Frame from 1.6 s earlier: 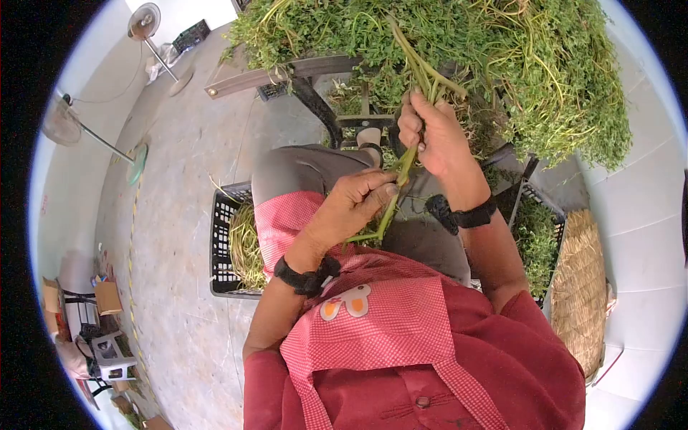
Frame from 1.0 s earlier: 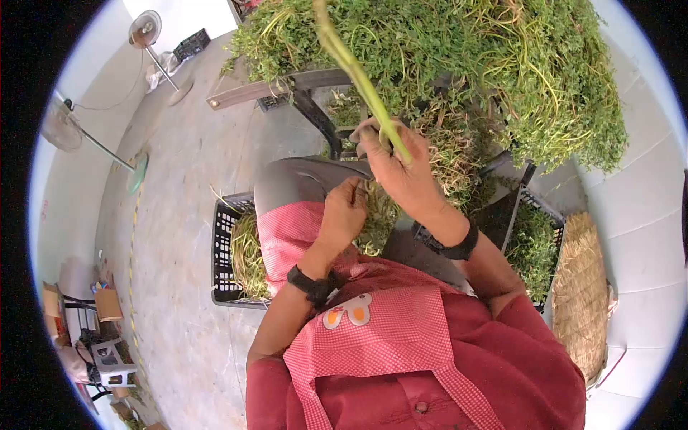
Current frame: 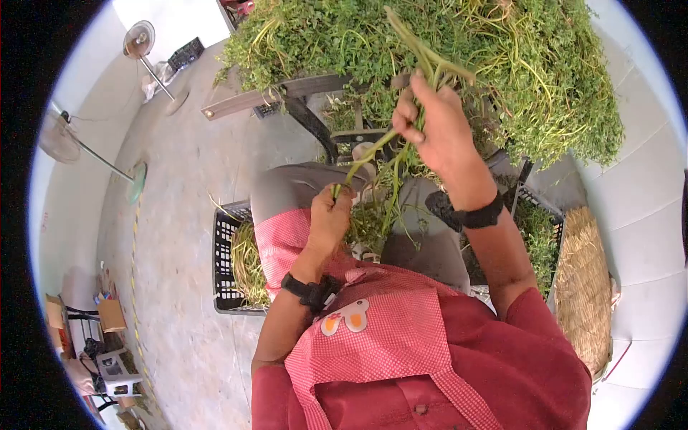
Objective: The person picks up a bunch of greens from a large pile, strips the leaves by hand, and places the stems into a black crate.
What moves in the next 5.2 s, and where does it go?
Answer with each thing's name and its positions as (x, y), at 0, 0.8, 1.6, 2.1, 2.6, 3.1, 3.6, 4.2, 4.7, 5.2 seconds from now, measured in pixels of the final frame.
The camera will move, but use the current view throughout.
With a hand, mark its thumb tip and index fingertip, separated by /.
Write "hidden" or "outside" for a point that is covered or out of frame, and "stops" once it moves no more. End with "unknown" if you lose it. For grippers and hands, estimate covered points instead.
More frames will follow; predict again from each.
thick forked green stalk: (428, 86) (456, 81) (452, 83) (437, 81) (406, 101) (479, 79) (446, 97) (451, 98) (431, 93) (446, 89)
bunch of leafy green stems: (365, 220) (356, 225) (366, 225) (372, 227) (367, 223) (350, 223) (369, 228) (367, 224) (357, 230) (368, 232)
left hand: (350, 191)/(353, 198) (340, 179)/(356, 179) (359, 180)/(376, 191) (368, 190)/(379, 196) (345, 167)/(352, 181) (323, 169)/(325, 182) (368, 185)/(381, 177) (359, 180)/(369, 189) (339, 181)/(351, 192) (359, 187)/(374, 197)
right hand: (420, 72)/(402, 86) (478, 55)/(451, 57) (454, 59)/(427, 63) (422, 74)/(398, 97) (390, 111)/(378, 131) (464, 65)/(439, 73) (452, 69)/(439, 79) (458, 72)/(438, 81) (429, 64)/(407, 92) (445, 76)/(422, 89)

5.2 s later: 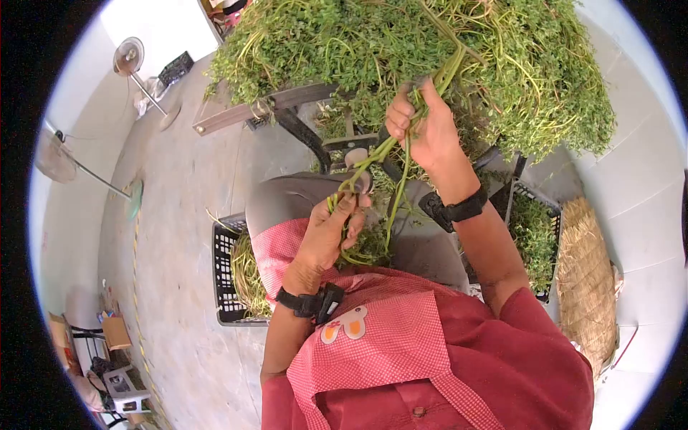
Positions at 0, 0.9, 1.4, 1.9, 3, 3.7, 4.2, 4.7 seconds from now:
thick forked green stalk: (430, 91) (416, 81) (404, 91) (403, 107) (467, 205) hidden hidden hidden
bunch of leafy green stems: (361, 239) (362, 222) (359, 209) (374, 231) (341, 176) (292, 155) stops
left hand: (350, 195)/(365, 203) (390, 221)/(393, 217) (372, 179)/(372, 183) (383, 192)/(390, 197) (292, 122)/(303, 128) (239, 127)/(250, 135) stops
right hand: (429, 78)/(406, 92) (415, 61)/(399, 89) (390, 79)/(377, 99) (393, 113)/(374, 132) (466, 222)/(467, 221) (438, 255)/(442, 257) (452, 272)/(454, 273) (455, 276)/(455, 277)

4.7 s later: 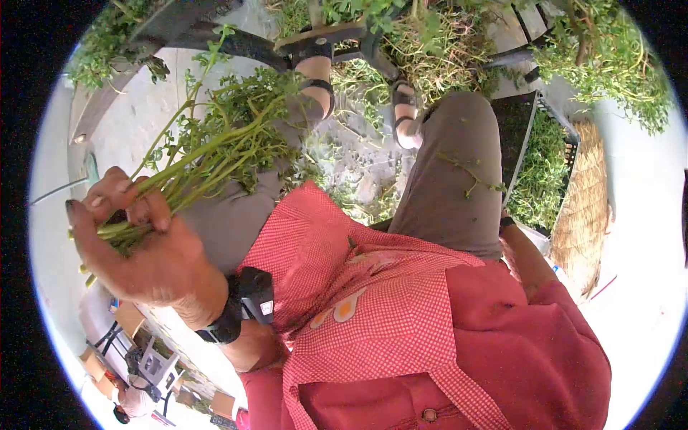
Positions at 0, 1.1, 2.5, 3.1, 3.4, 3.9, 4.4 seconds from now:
bunch of leafy green stems: (199, 167) (294, 130) (300, 315) (296, 318) (293, 318) (291, 331) (245, 344)
left hand: (74, 216)/(102, 207) (181, 109)/(187, 122) (168, 314)/(186, 291) (157, 293)/(194, 306) (163, 303)/(210, 315) (150, 316)/(183, 330) (135, 385)/(153, 378)
right hand: (460, 202)/(460, 201) (494, 113)/(500, 114) (324, 285)/(311, 252) (307, 274)/(293, 237) (294, 304)/(285, 274) (347, 212)/(308, 188) (265, 319)/(275, 279)

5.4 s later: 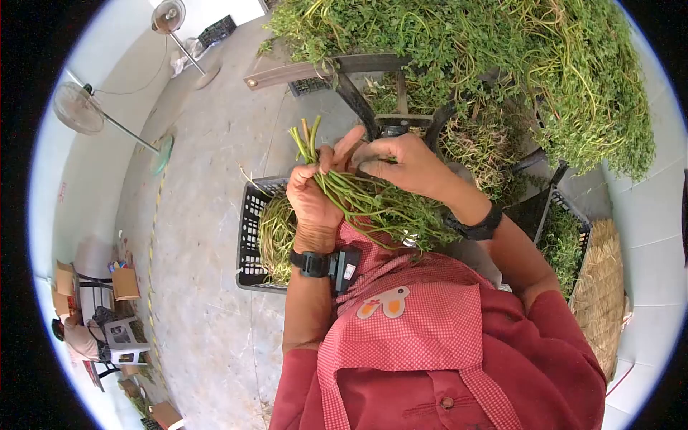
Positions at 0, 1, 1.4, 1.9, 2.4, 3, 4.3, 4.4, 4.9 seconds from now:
left hand: (311, 162)/(324, 169) (321, 156)/(349, 135) (302, 149)/(328, 172) (302, 146)/(327, 170) (310, 155)/(343, 141) (314, 164)/(325, 183) (310, 156)/(318, 179) (309, 153)/(315, 179) (305, 159)/(312, 187)
right hand: (367, 168)/(364, 158) (365, 178)/(365, 172) (406, 107)/(406, 114) (366, 195)/(373, 188) (389, 150)/(379, 151) (371, 176)/(379, 167) (378, 184)/(379, 174) (377, 168)/(381, 159) (409, 133)/(403, 131)

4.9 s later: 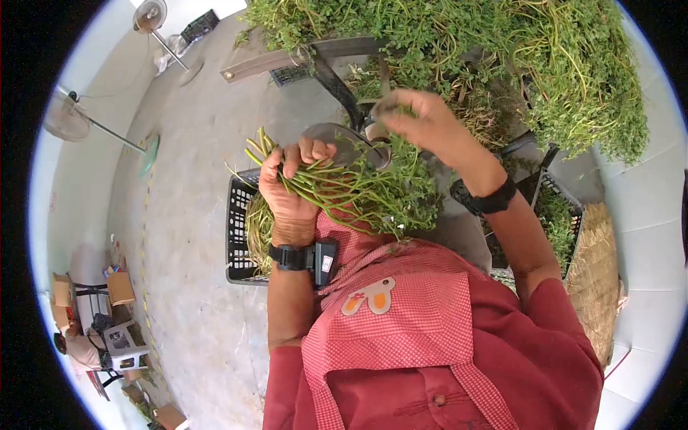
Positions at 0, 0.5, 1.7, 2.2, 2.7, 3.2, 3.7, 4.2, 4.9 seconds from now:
bunch of leafy green stems: (346, 190) (343, 195) (334, 196) (337, 196) (365, 193) (354, 184) (321, 176) (334, 168) (315, 172)
left hand: (276, 148)/(285, 177) (273, 153)/(283, 182) (271, 152)/(283, 178) (265, 151)/(276, 181) (287, 145)/(287, 172) (264, 133)/(277, 159) (244, 143)/(271, 163) (259, 136)/(275, 140) (245, 151)/(275, 158)
right hand: (384, 115)/(379, 114) (373, 158)/(363, 145) (363, 182)/(359, 166) (434, 121)/(439, 122) (588, 197)/(593, 202) (559, 185)/(559, 184) (356, 214)/(355, 145) (344, 174)/(342, 172) (333, 171)/(331, 156)

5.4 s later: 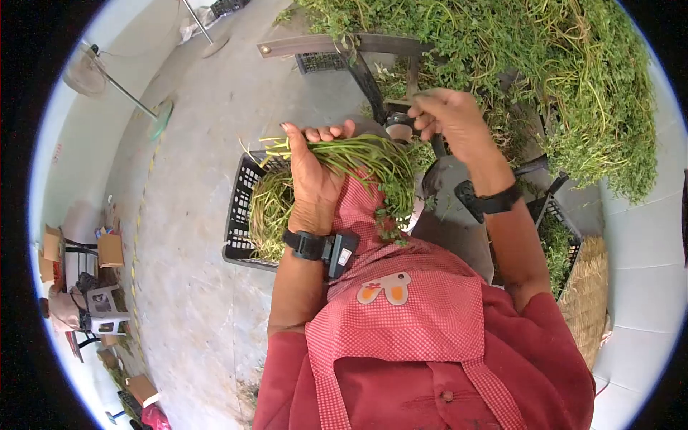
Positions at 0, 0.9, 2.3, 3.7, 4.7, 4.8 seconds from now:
bunch of leafy green stems: (368, 158) (367, 157) (364, 161) (333, 149) (350, 155) (351, 154)
left hand: (283, 125)/(314, 141) (280, 127)/(309, 142) (280, 126)/(312, 143) (287, 125)/(318, 121) (284, 125)/(323, 101) (284, 124)/(324, 101)
right hand: (414, 105)/(409, 108) (429, 111)/(425, 120) (391, 175)/(386, 170) (340, 152)/(343, 142) (375, 90)/(370, 107) (366, 108)/(363, 124)

